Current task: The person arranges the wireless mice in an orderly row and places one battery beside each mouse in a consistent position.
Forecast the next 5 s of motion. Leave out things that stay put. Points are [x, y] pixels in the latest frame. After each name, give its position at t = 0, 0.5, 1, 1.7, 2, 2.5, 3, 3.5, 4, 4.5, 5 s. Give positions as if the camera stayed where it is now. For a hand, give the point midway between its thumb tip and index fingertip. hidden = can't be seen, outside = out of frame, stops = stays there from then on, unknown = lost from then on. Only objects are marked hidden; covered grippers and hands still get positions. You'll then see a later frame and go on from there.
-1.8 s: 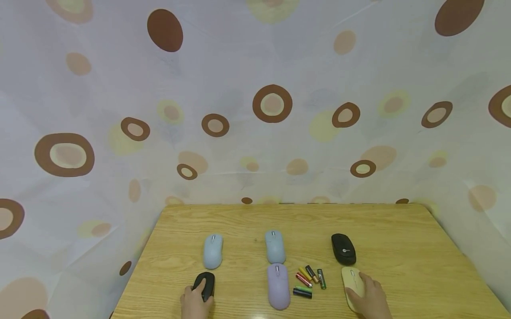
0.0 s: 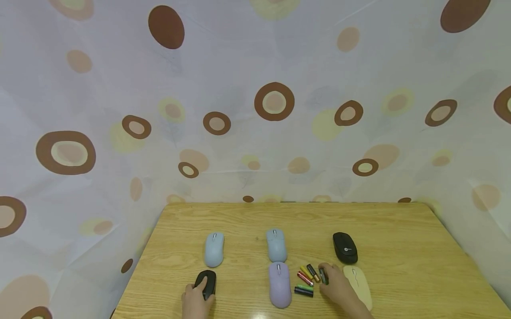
black and green battery: [323, 276] [327, 271] [354, 243] [361, 245] [360, 251] stops
right hand: [323, 272] [327, 267] [352, 239] [362, 241] [360, 245] [360, 247] [360, 246] [357, 234] [316, 251] [310, 263] [311, 266]

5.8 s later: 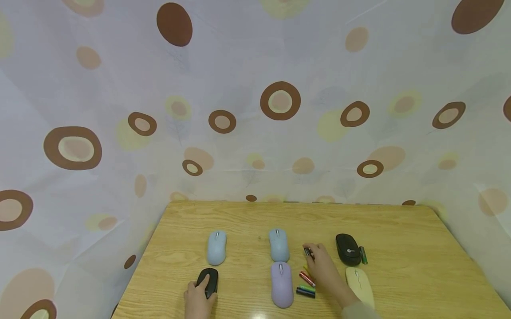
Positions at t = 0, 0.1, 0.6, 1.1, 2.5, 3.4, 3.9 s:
black and copper battery: [309, 253] [306, 247] [298, 242] [297, 243] stops
right hand: [309, 248] [305, 242] [300, 238] [300, 239] [301, 234] [329, 242] [330, 247]

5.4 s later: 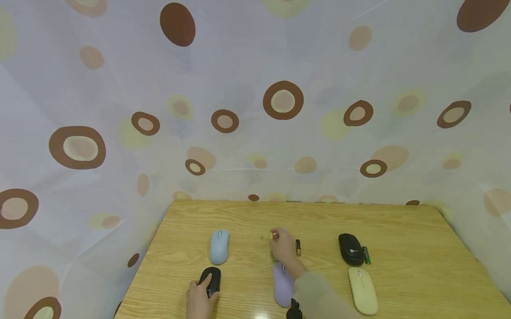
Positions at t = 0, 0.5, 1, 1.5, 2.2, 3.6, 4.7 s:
yellow battery: [273, 236] [258, 238] [247, 244] [240, 248] [236, 253] [234, 254] [235, 257]
right hand: [276, 233] [261, 236] [253, 242] [248, 246] [245, 249] [242, 251] [263, 244]

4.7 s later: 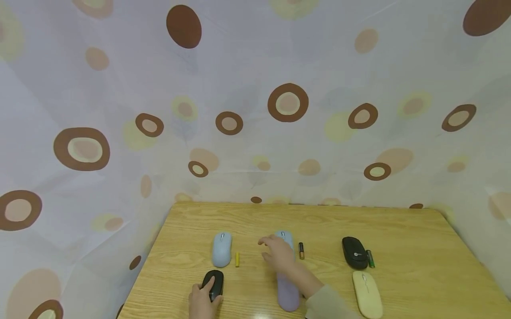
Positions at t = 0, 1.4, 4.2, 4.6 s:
red battery: hidden [310, 279] [385, 285] [385, 287]
right hand: [266, 247] [310, 276] [381, 275] [379, 267]

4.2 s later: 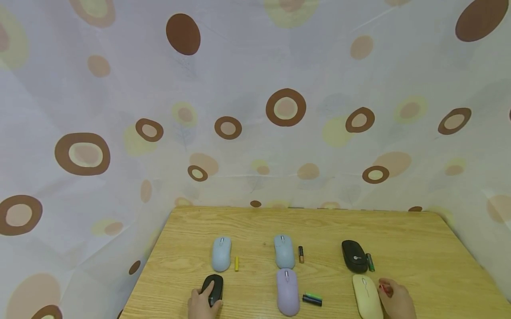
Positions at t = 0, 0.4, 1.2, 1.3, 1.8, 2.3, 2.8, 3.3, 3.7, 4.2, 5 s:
black and blue battery: [312, 300] [312, 300] [312, 300] [312, 300] [311, 299] [311, 300] [311, 296] [304, 284] stops
right hand: [381, 278] [378, 271] [317, 284] [315, 289] [310, 294] [309, 295] [309, 291] [307, 279] stops

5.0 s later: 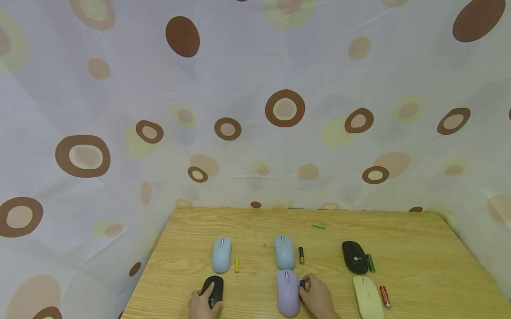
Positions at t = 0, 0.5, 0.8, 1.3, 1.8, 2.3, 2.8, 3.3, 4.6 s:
bright green battery: [319, 226] [319, 226] [319, 226] [319, 226] [319, 226] [319, 226] [319, 226] [319, 226] [307, 170]
right hand: [306, 280] [306, 279] [307, 277] [315, 258] [324, 237] [326, 227] [327, 220] [327, 218] [324, 214]

